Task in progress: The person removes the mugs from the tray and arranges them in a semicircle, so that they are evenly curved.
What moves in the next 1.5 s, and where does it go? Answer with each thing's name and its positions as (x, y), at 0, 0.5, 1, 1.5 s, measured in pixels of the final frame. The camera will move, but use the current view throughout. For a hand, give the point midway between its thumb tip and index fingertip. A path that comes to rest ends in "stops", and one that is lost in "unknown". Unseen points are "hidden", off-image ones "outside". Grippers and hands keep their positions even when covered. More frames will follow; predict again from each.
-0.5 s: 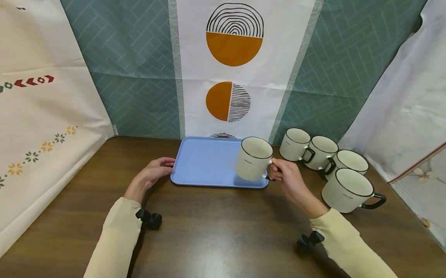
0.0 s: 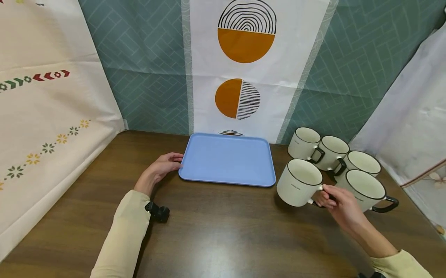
white enamel mug with black rim: (300, 183) (321, 202) (330, 205) (338, 207)
right hand: (323, 193) (348, 214) (358, 218) (366, 222)

